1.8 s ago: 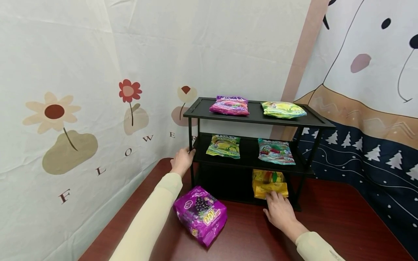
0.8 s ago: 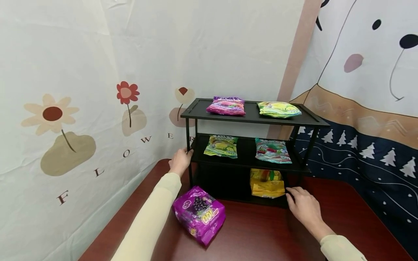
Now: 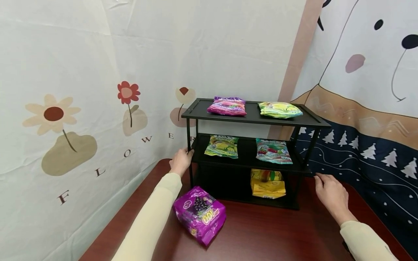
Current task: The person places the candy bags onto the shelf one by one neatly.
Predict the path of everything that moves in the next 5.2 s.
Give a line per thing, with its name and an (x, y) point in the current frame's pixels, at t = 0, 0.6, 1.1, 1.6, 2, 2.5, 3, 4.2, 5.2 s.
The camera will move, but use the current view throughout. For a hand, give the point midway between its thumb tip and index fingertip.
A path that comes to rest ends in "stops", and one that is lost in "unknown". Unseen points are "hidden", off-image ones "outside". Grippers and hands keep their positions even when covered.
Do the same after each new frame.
left hand: (187, 151) (186, 149) (187, 151) (186, 149) (185, 150) (176, 154) (165, 178) (201, 194) (185, 203)
right hand: (312, 177) (307, 156) (300, 161) stops

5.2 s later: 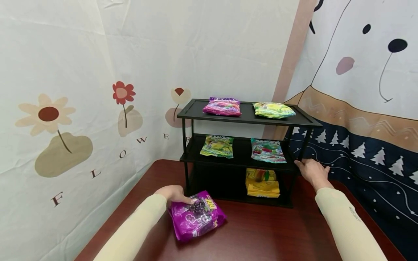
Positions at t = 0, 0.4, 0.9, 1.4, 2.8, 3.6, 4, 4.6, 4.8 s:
large purple grape candy bag: (197, 215) (197, 216) (198, 214) (205, 201) (213, 190) (212, 187) stops
left hand: (181, 203) (180, 207) (182, 205) (189, 193) (200, 191) (201, 193) (203, 190) (209, 202) (208, 202)

